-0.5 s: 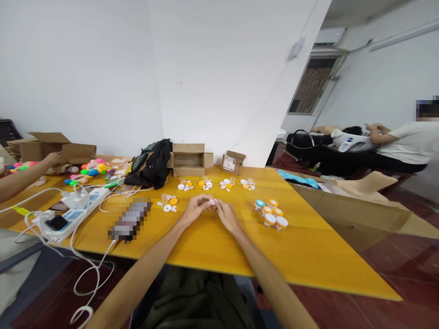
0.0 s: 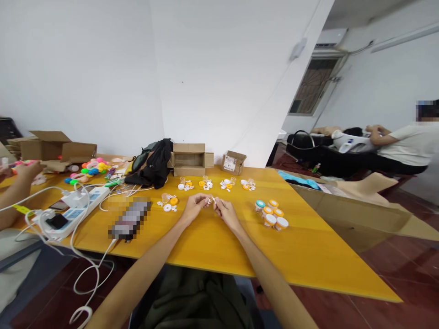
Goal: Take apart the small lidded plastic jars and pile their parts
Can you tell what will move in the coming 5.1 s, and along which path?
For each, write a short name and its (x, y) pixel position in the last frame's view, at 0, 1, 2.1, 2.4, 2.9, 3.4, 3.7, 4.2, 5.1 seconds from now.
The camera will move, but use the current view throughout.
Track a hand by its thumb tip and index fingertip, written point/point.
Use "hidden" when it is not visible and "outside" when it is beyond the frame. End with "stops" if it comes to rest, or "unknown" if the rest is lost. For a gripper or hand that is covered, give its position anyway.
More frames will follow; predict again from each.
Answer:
left hand: (211, 200)/(210, 200) (205, 205)/(208, 205) (212, 209)/(214, 203) (212, 209)/(213, 203) (212, 210)/(211, 202) (211, 210)/(212, 203) (211, 213)/(212, 205) (212, 207)/(211, 200) (213, 211)/(212, 204)
right hand: (215, 197)/(214, 211) (217, 203)/(215, 197) (208, 208)/(209, 204) (208, 208)/(209, 203) (209, 205)/(210, 201) (214, 201)/(213, 198) (216, 207)/(212, 203) (213, 202)/(211, 204) (213, 207)/(212, 208)

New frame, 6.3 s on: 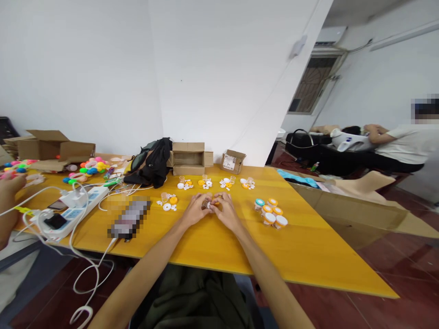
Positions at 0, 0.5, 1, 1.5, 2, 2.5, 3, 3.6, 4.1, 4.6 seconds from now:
left hand: (212, 211)/(213, 203) (212, 211)/(212, 205) (212, 210)/(212, 203) (210, 206)/(209, 200) (212, 205)/(210, 199) (212, 206)/(211, 202) (203, 211)/(204, 212) (206, 203)/(207, 207) stops

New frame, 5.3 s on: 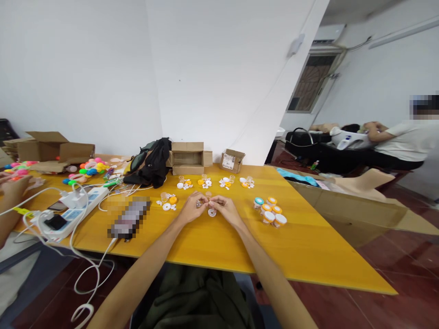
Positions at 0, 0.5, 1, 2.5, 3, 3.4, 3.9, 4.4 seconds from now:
left hand: (208, 203)/(208, 205) (208, 202)/(208, 206) (203, 207)/(206, 211) (208, 209)/(210, 204) (207, 208)/(210, 203) (207, 209)/(210, 205) (201, 196)/(201, 191) (208, 209)/(206, 191)
right hand: (208, 203)/(208, 204) (208, 203)/(209, 204) (212, 200)/(214, 202) (234, 296)/(236, 295) unknown

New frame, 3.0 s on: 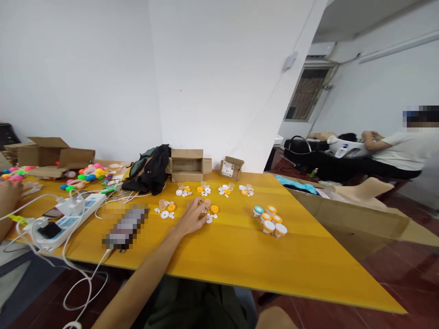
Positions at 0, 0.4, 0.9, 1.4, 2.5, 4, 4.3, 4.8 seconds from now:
small jar with white and orange lid: (268, 228) (268, 228) (268, 228) (268, 228) (268, 228) hidden hidden (259, 236)
left hand: (206, 217)/(210, 212) (206, 217)/(210, 213) (200, 204)/(200, 199) (208, 218)/(205, 198) (204, 215)/(204, 197) (212, 217)/(209, 198) (212, 214)/(213, 204) (211, 213)/(212, 206)

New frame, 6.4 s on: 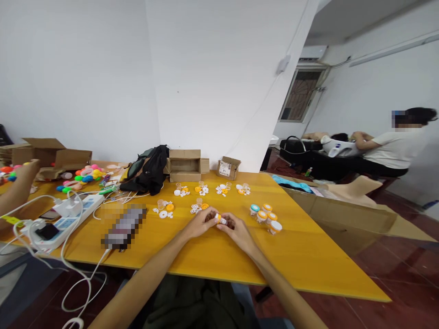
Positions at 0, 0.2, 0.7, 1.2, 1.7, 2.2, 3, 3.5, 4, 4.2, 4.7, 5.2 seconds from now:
left hand: (221, 220)/(220, 218) (221, 220)/(220, 219) (220, 218)/(219, 222) (220, 218)/(218, 222) (220, 219)/(218, 217) (220, 227)/(219, 221) stops

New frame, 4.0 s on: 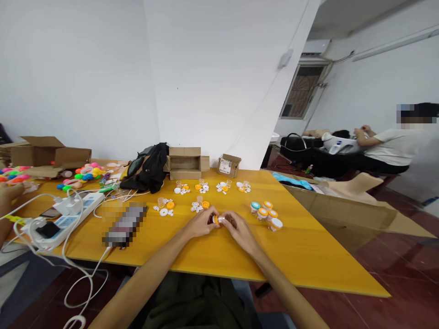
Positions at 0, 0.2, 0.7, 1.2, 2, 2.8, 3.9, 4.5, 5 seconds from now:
clear plastic cup: hidden hidden hidden hidden hidden hidden (236, 216) (227, 211) (226, 207)
right hand: (221, 218)/(221, 221) (220, 220)/(219, 218) (219, 221)/(220, 218) (219, 220)/(220, 220) (219, 221)/(220, 218) (220, 221)/(220, 219) (229, 214)/(229, 211) (226, 213)/(223, 209) (224, 205)/(223, 201)

